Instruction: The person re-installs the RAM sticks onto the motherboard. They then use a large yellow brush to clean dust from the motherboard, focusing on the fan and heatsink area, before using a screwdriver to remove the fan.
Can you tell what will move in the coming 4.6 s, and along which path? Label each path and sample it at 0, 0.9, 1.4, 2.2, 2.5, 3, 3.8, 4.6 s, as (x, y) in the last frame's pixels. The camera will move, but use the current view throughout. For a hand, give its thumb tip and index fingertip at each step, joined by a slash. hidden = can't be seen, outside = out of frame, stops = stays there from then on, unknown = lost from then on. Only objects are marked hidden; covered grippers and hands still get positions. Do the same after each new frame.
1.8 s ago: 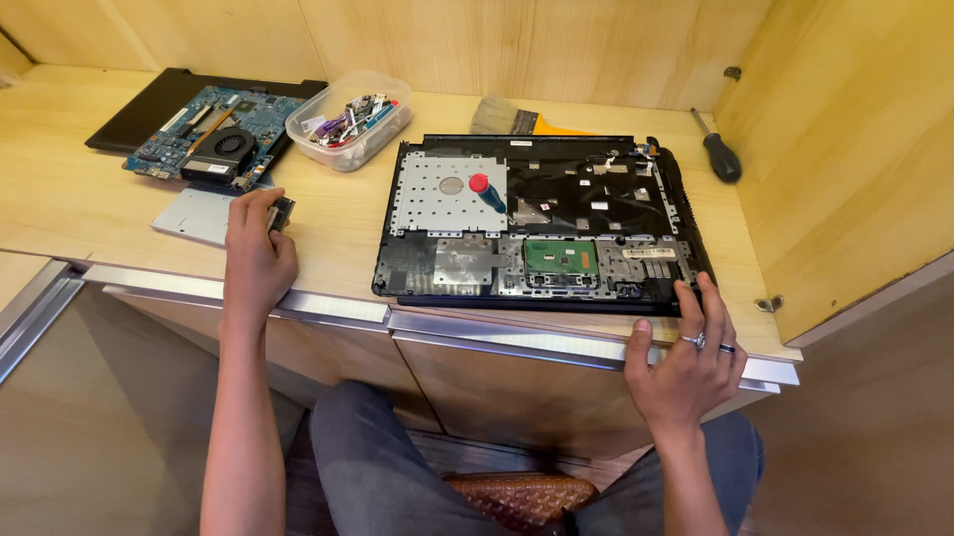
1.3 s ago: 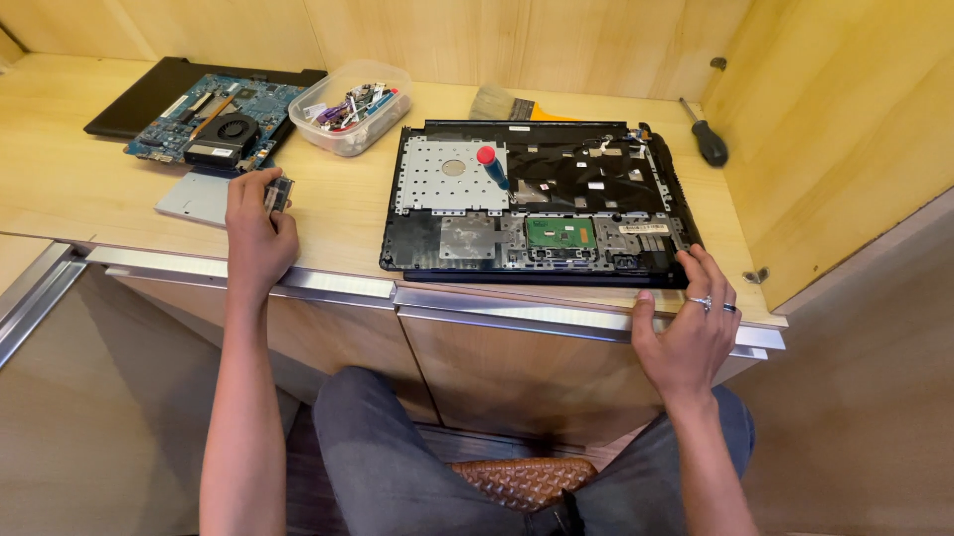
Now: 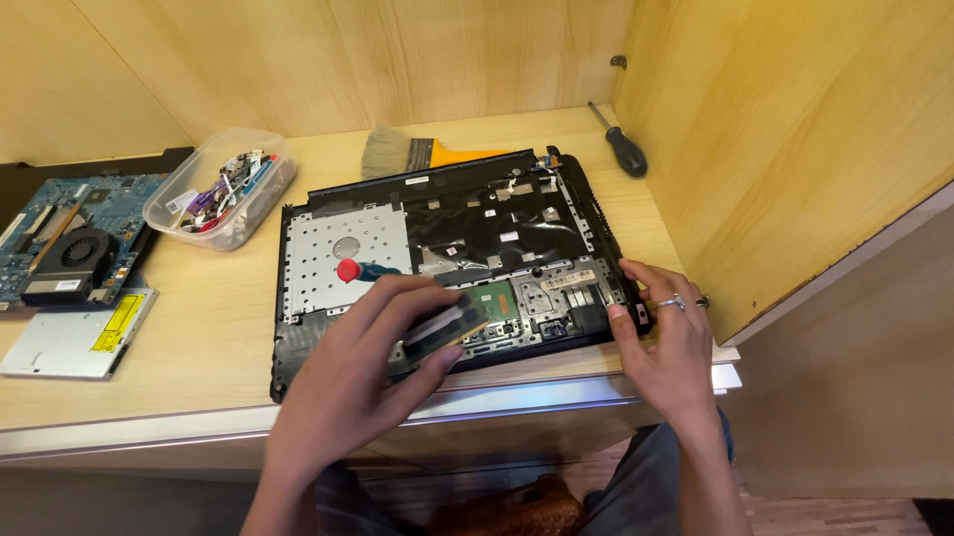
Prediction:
green RAM stick: (443, 328) (571, 240) (569, 241) (570, 244) (571, 243) (574, 237) (597, 257) (597, 262)
open black laptop chassis: (452, 268) (442, 269) (432, 269) stops
left hand: (453, 351)/(454, 298) (558, 260)/(568, 224) (559, 262)/(569, 227) (564, 263)/(565, 224) (566, 264)/(564, 224) (570, 255)/(572, 216) (570, 262)/(597, 242) (570, 268)/(574, 260)
right hand: (616, 307)/(623, 264) (583, 324)/(588, 275) (579, 322)/(584, 277) (588, 275)/(587, 282) (584, 276)/(583, 285) (629, 264)/(612, 265) (611, 271)/(611, 252) (615, 274)/(611, 257)

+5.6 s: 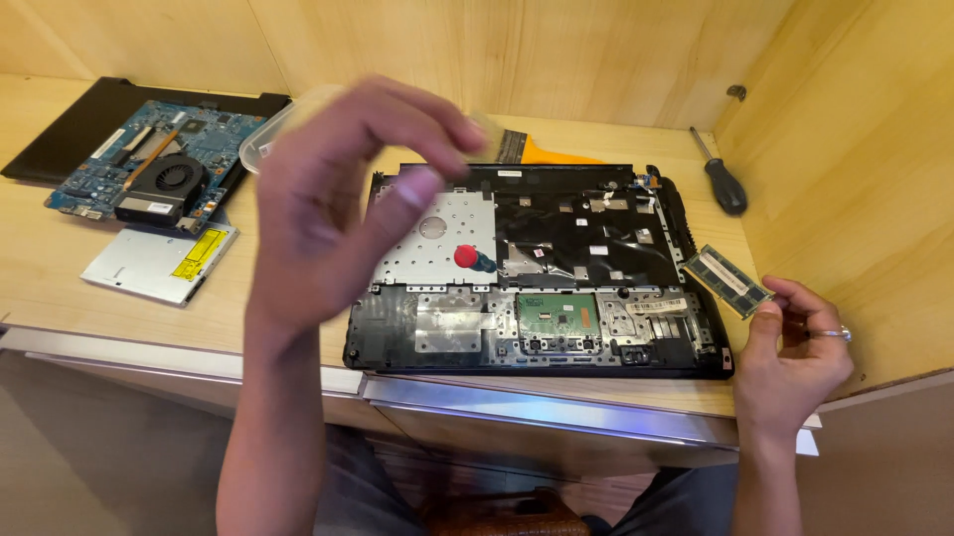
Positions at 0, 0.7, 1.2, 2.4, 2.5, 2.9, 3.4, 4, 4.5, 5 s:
green RAM stick: (727, 281) (544, 158) (564, 190) (570, 200) stops
clear plastic parts container: (276, 137) (276, 137) (276, 137) (276, 137) (276, 137) (318, 131) (322, 155) (324, 159) (331, 182) (331, 178)
left hand: (438, 170)/(453, 167) (408, 171)/(402, 154) (412, 171)/(403, 155) (363, 153)/(364, 138) (346, 148)/(345, 133) (312, 145)/(316, 159) (276, 132)/(298, 150) (286, 129)/(305, 186) (322, 136)/(327, 179) (333, 156)/(319, 150)
right hand: (772, 304)/(769, 282) (568, 143)/(550, 140) (591, 171)/(589, 166) (591, 191)/(574, 177) (592, 190)/(575, 179) (592, 188)/(576, 175) stops

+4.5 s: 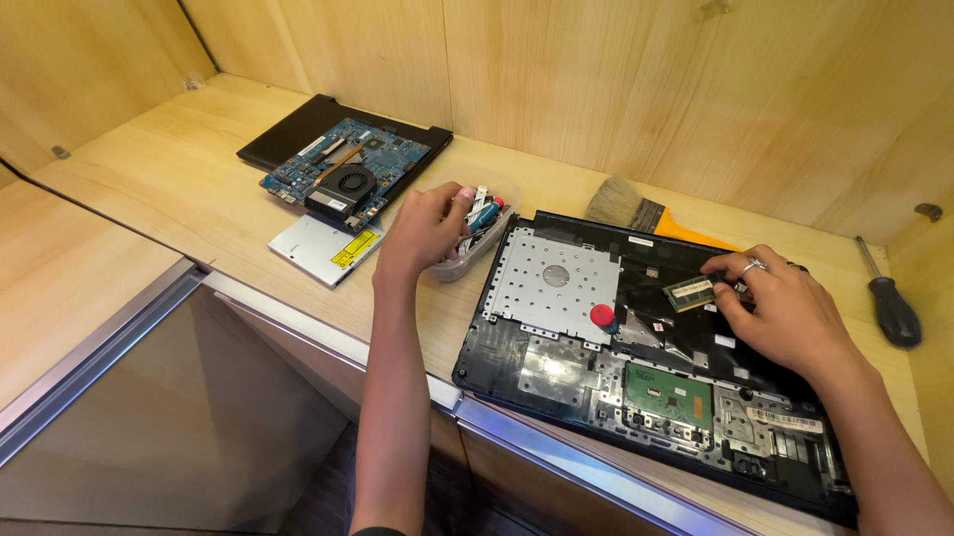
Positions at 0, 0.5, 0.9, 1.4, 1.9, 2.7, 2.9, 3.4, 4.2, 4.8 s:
left hand: (468, 189)/(461, 226) (466, 200)/(455, 192) (476, 197)/(463, 201) (447, 163)/(444, 161) (430, 130)/(431, 137) (439, 147)/(433, 123) (449, 152)/(443, 122) (448, 140)/(445, 133) (464, 160)/(467, 155) (447, 145)/(450, 127)

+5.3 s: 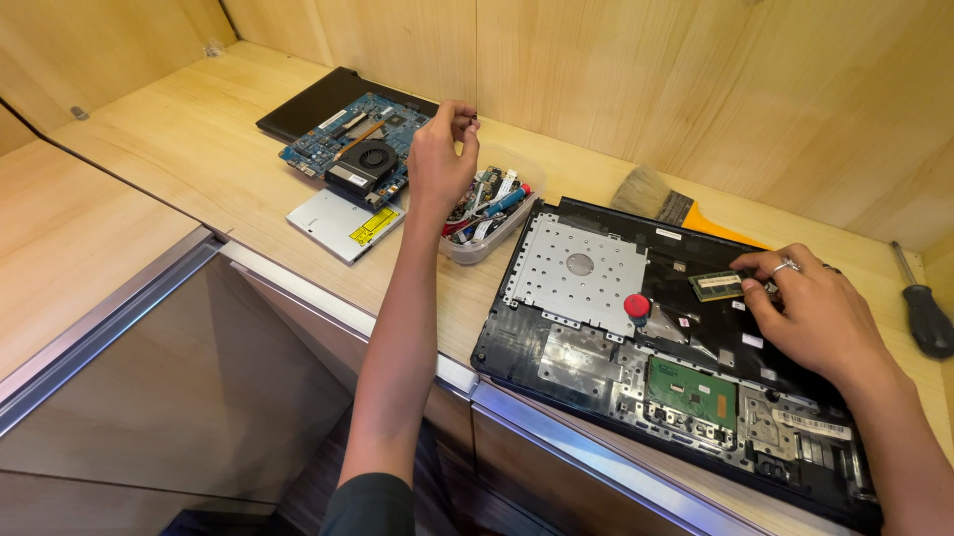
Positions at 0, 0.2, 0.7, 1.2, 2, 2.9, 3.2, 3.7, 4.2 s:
small purple screwdriver: hidden hidden hidden (486, 183) hidden hidden hidden (456, 227) (456, 227)
left hand: (468, 132)/(472, 118) (464, 133)/(466, 122) (466, 132)/(468, 123) (463, 127)/(466, 119) (465, 133)/(477, 126) (471, 152)/(490, 145) (484, 168)/(496, 160) (453, 156)/(458, 149) (458, 168)/(452, 173)

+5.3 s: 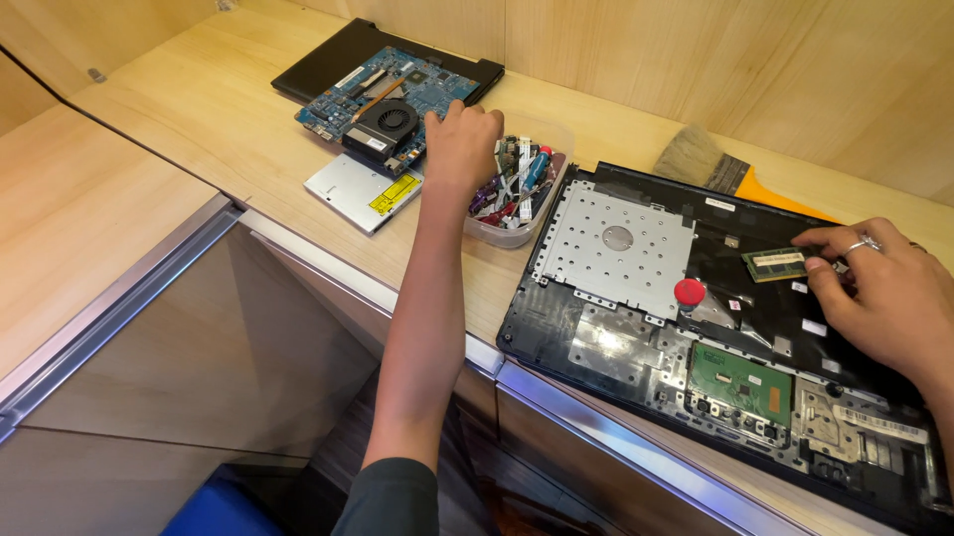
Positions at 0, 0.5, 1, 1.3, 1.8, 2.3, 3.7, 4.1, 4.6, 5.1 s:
green RAM stick: (777, 265) (790, 273) (795, 273) (741, 275) (761, 272) (767, 270) (780, 268) stops
red-capped green screwdriver: (689, 296) (689, 296) (689, 296) (689, 296) (689, 296) (689, 296) (689, 296) (689, 296) (689, 296) (784, 278)
left hand: (467, 151)/(494, 138) (474, 164)/(480, 157) (494, 138)/(494, 141) (497, 119)/(496, 120) (543, 122)/(547, 122) (505, 115)/(502, 123) (418, 137)/(360, 119) (432, 131)/(367, 128) (418, 101)/(391, 93) (437, 97)/(419, 87)
right hand: (815, 262)/(800, 242) (826, 272)/(810, 250) (830, 271)/(815, 249) (782, 273)/(770, 253) (814, 266)/(801, 246) (808, 268)/(794, 247) (815, 265)/(799, 243) (811, 267)/(796, 245) (825, 263)/(831, 228) (720, 279)/(725, 268)

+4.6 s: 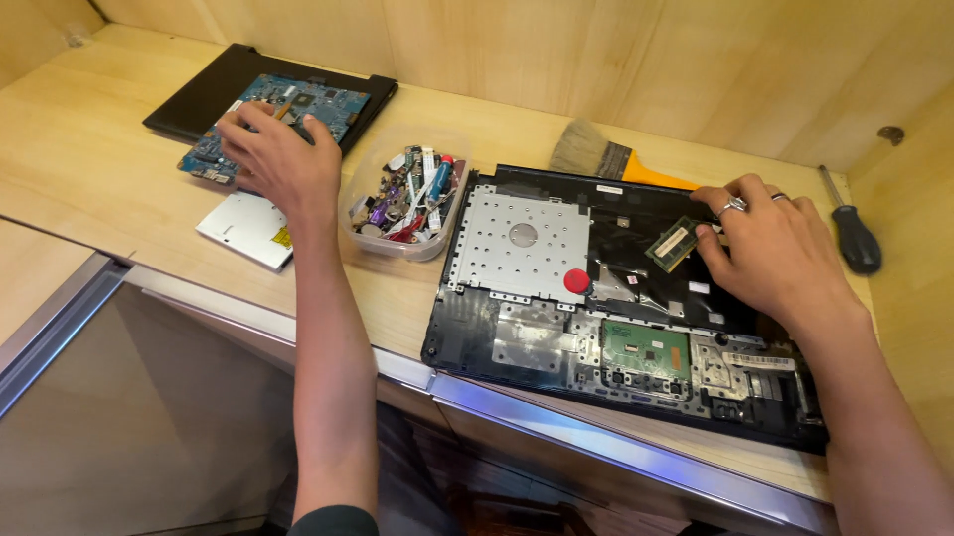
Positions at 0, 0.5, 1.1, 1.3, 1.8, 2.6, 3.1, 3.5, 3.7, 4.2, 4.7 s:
green RAM stick: (674, 244) (673, 242) (671, 239) (671, 239) (671, 239) (682, 230) (723, 182) (722, 186) (725, 187) (729, 188) (752, 178)
red-capped green screwdriver: (577, 283) (656, 252) (830, 207) (822, 222) (785, 214) (771, 209) hidden hidden hidden hidden hidden
blue motherboard with fan: (279, 130) (279, 130) (279, 130) (279, 130) (279, 130) (279, 130) (279, 130) (279, 130) (279, 130) (276, 101) (281, 107)
left hand: (305, 124)/(273, 119) (324, 118)/(302, 110) (334, 122)/(318, 117) (329, 122)/(318, 120) (334, 105)/(329, 99) (306, 116)/(305, 118) (296, 132)/(276, 132) (300, 128)/(249, 141) (288, 135)/(236, 132) (251, 118)/(255, 153) (283, 126)/(251, 135)
right hand: (703, 228)/(703, 196) (610, 260)/(612, 249) (817, 204)/(811, 201) (808, 218)/(798, 217) (816, 226)/(797, 216) (660, 248)/(660, 226) (740, 160)/(753, 168) (736, 157)/(747, 163) (743, 154)/(749, 168) (742, 157)/(755, 167) (786, 142)/(788, 164)

